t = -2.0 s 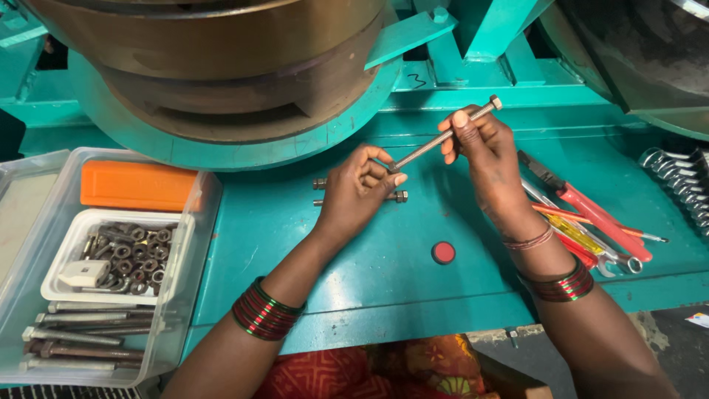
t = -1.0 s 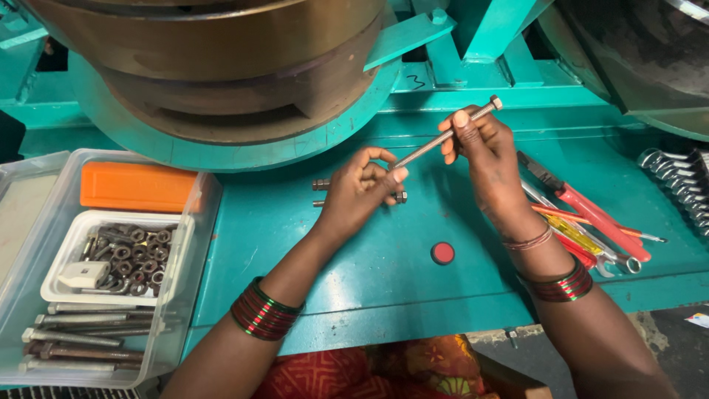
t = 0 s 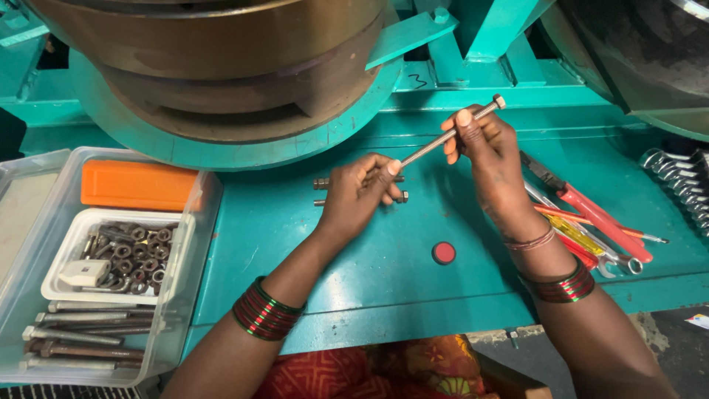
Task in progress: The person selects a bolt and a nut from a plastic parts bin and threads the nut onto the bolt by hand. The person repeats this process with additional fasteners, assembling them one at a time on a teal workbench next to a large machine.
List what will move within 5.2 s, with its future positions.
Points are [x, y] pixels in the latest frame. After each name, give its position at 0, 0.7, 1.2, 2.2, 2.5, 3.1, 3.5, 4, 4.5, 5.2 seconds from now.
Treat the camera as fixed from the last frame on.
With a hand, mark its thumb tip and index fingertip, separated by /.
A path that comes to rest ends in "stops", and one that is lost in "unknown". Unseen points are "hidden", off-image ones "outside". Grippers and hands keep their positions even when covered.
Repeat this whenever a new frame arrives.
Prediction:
long hex bolt: [445, 136] [449, 135] [467, 114] [457, 123] [453, 123] [446, 127] [444, 128] [444, 131] [436, 138] [385, 300]
left hand: [397, 166]/[399, 174] [397, 168]/[401, 165] [396, 174]/[400, 157] [364, 262]/[372, 241] [175, 273]/[174, 254] [103, 301]/[103, 291] [121, 298]/[91, 286] [118, 295]/[97, 276] [103, 275]/[73, 283] [352, 328]/[365, 298]
right hand: [464, 114]/[444, 131] [465, 114]/[447, 130] [485, 108]/[467, 112] [472, 119]/[458, 127] [466, 117]/[456, 128] [461, 122]/[452, 131] [460, 123]/[451, 132] [457, 124]/[448, 134] [448, 132]/[437, 145] [393, 253]/[393, 253]

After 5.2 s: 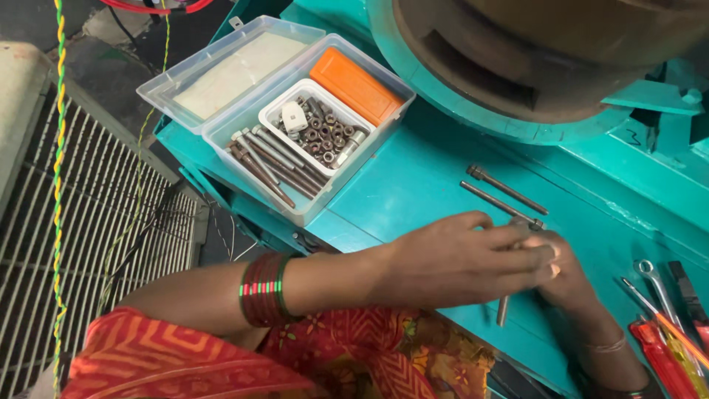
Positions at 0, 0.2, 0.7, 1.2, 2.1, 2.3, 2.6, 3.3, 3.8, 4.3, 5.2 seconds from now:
long hex bolt: [507, 288] [504, 299] [490, 251] [471, 260] [277, 169] hidden hidden hidden hidden hidden hidden
left hand: [499, 280]/[535, 263] [488, 282]/[491, 272] [461, 237]/[455, 231] [436, 250]/[434, 247] [261, 148]/[257, 147] [260, 159]/[265, 161] [258, 166]/[268, 174] [263, 156]/[276, 161] [394, 192]/[380, 186] [506, 209]/[501, 207] [489, 165]/[494, 165]
right hand: [521, 262]/[518, 263] [499, 275]/[499, 282] [509, 269]/[493, 267] [507, 270]/[490, 265] [517, 236]/[506, 237] [517, 236]/[505, 236] [515, 236]/[505, 236] [512, 237]/[500, 238] [533, 216]/[520, 221] [619, 190]/[599, 187] [564, 211]/[563, 201]

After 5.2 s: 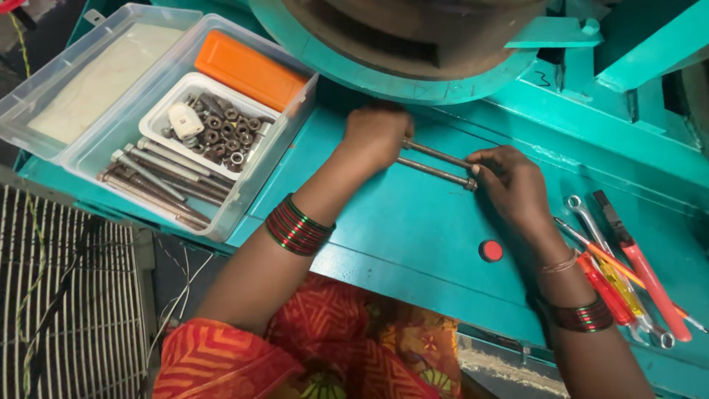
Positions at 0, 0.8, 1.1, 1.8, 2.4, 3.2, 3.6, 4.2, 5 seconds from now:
long dark hex bolt fitted with a nut: [435, 172] [444, 176] [448, 163] [467, 167] [470, 162] [473, 166] [472, 164] stops
steel hex nut: [468, 183] [469, 182] [476, 166] [497, 159] [495, 152] [500, 156] [497, 152] stops
left hand: [400, 136]/[405, 135] [452, 169]/[450, 158] [450, 171]/[451, 163] [488, 174]/[484, 162] [488, 171]/[479, 155] [490, 175]/[482, 161] [490, 173]/[481, 158] stops
right hand: [474, 169]/[472, 159] [468, 194]/[466, 173] [481, 176]/[478, 155] [486, 161]/[504, 165] [499, 163]/[501, 128] [508, 167]/[512, 121] [504, 163]/[504, 133] [504, 156]/[498, 140] [504, 158]/[501, 144]

